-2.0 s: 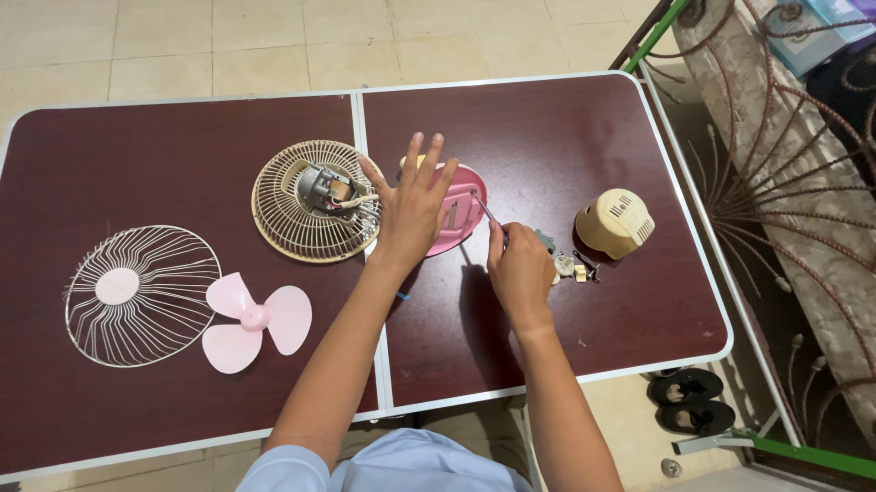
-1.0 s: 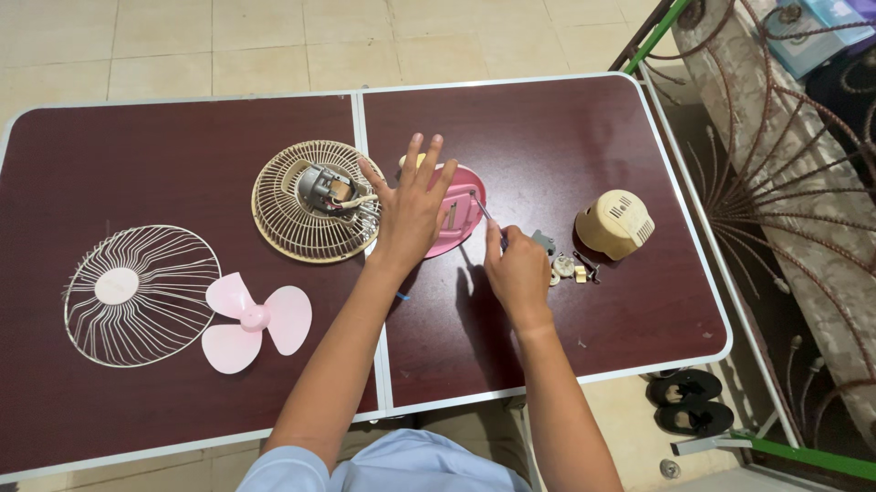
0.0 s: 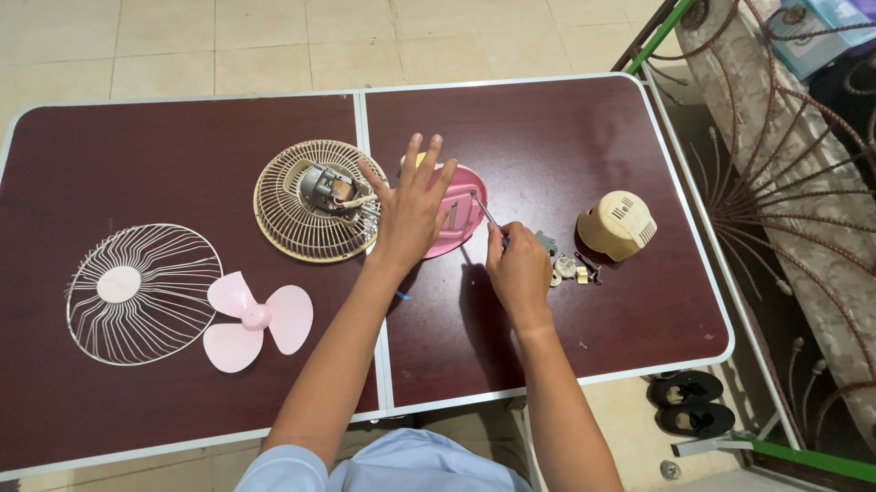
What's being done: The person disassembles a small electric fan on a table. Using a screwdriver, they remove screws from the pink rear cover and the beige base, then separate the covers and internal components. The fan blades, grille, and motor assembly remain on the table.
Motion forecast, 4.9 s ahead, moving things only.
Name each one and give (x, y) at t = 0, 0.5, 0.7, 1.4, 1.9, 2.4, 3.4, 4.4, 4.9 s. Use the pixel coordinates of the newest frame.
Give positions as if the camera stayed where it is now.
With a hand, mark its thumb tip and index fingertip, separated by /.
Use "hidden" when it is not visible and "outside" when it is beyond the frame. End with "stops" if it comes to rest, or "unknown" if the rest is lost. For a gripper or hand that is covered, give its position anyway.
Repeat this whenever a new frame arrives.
blue-handled screwdriver: (494, 221) (492, 218) (494, 224) (494, 224) (494, 225) (494, 225) (496, 226) (511, 253) (512, 250)
right hand: (492, 226)/(504, 236) (495, 222)/(504, 233) (491, 226)/(507, 230) (488, 229)/(503, 226) (489, 229)/(497, 226) (492, 228)/(498, 226) (492, 230)/(499, 228) (508, 263)/(518, 260) (501, 250)/(512, 243)

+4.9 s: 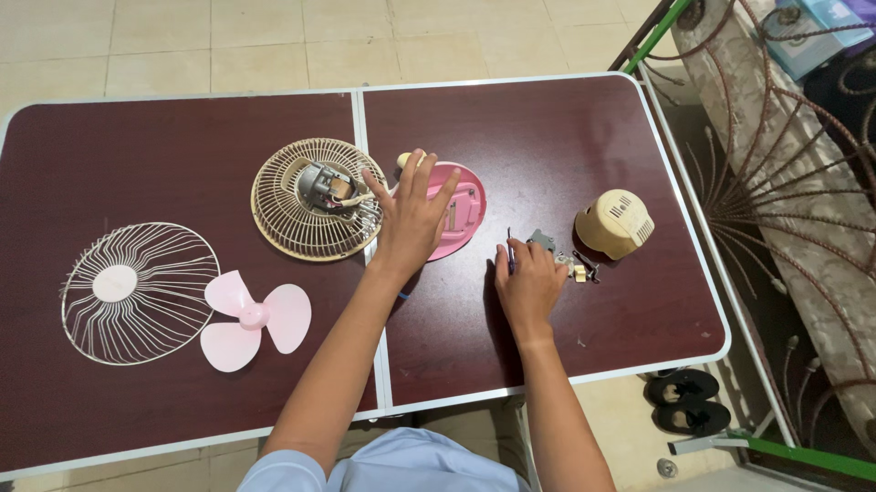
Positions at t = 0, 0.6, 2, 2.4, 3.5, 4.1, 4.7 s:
blue-handled screwdriver: (511, 250) hidden hidden (513, 271) hidden hidden hidden
left hand: (449, 210)/(458, 173) (446, 212)/(453, 189) stops
right hand: (499, 249)/(511, 243) (472, 204)/(480, 201) (467, 191)/(473, 197) (470, 190)/(477, 195) (468, 190)/(476, 192) (465, 195)/(468, 191) (467, 200)/(469, 193)

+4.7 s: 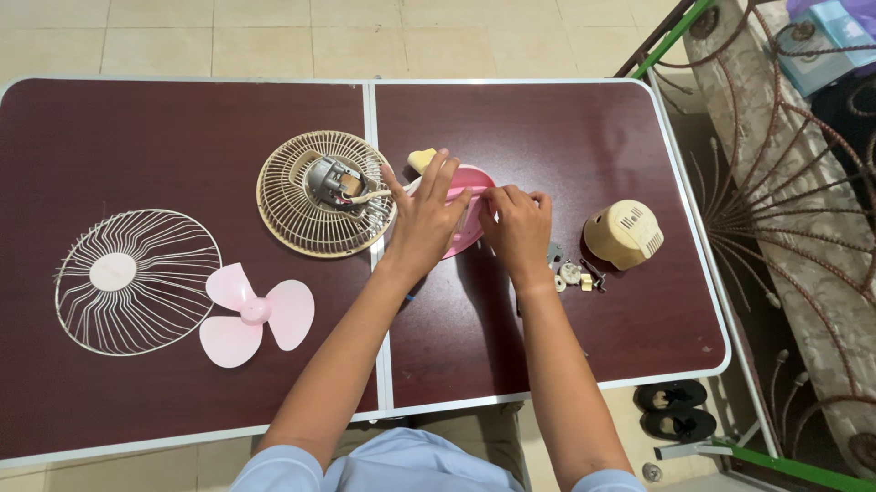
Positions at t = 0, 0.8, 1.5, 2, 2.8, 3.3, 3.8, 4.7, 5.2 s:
right hand: (482, 202)/(485, 195) (479, 204)/(489, 199) (480, 203)/(490, 198) (478, 200)/(494, 201) (481, 197)/(489, 199) (478, 195)/(487, 202) (492, 215)/(504, 217) (531, 265)/(544, 272) (539, 277)/(549, 279)

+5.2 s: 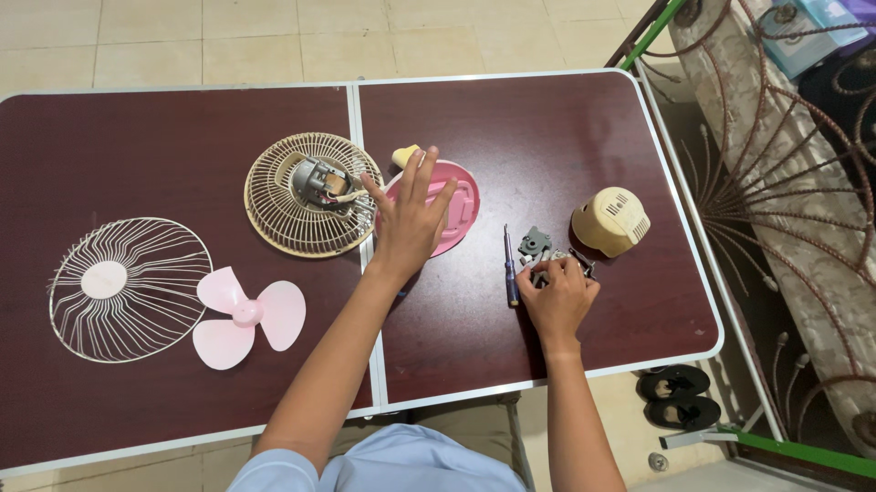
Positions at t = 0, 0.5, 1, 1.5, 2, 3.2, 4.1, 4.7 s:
pink round base cover: (449, 208) (448, 208) (446, 209) (441, 209) (449, 209) (548, 183) (556, 193) (560, 190)
beige fan stand: (404, 159) (403, 160) (402, 159) (412, 159) (408, 159) (440, 192) stops
left hand: (444, 213)/(455, 184) (443, 210)/(448, 164) (442, 210)/(444, 160) (442, 215)/(426, 159) (448, 211)/(422, 157) (542, 222)/(548, 166) (519, 222)/(545, 201) (514, 226)/(543, 203)
right hand: (527, 271)/(537, 273) (509, 250)/(532, 225) (470, 229)/(497, 194) (440, 233)/(484, 184) (449, 227)/(493, 180) (570, 221)/(583, 215) (556, 233)/(565, 223) (552, 234)/(562, 223)

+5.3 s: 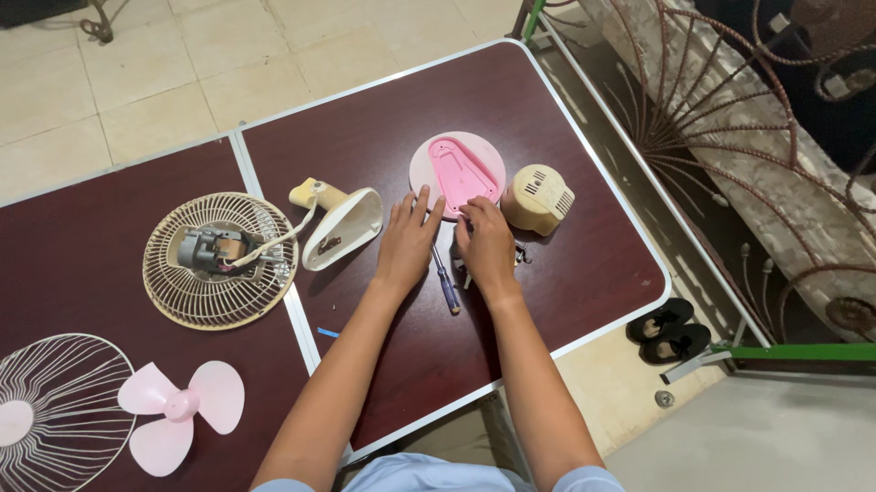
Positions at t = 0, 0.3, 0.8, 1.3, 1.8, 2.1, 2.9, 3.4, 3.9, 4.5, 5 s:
blue-handled screwdriver: (445, 280) (445, 280) (445, 280) (445, 280) (432, 257) (435, 255) (360, 263) stops
left hand: (421, 233)/(441, 197) (405, 232)/(425, 193) (390, 234)/(409, 199) (382, 241)/(400, 203) (387, 261)/(394, 226) (381, 270)/(387, 236) (317, 274)/(289, 229) (319, 265)/(297, 228) (317, 259)/(297, 228) (314, 257)/(301, 229) (315, 259)/(304, 231)
right hand: (461, 215)/(462, 205) (448, 309)/(454, 316) (501, 335)/(504, 343) (480, 357)/(483, 374) (415, 266)/(425, 256) (427, 269)/(433, 256) (361, 279)/(357, 267) (354, 277)/(348, 266) (354, 274)/(350, 265) (350, 278)/(352, 267) (347, 278)/(345, 267)

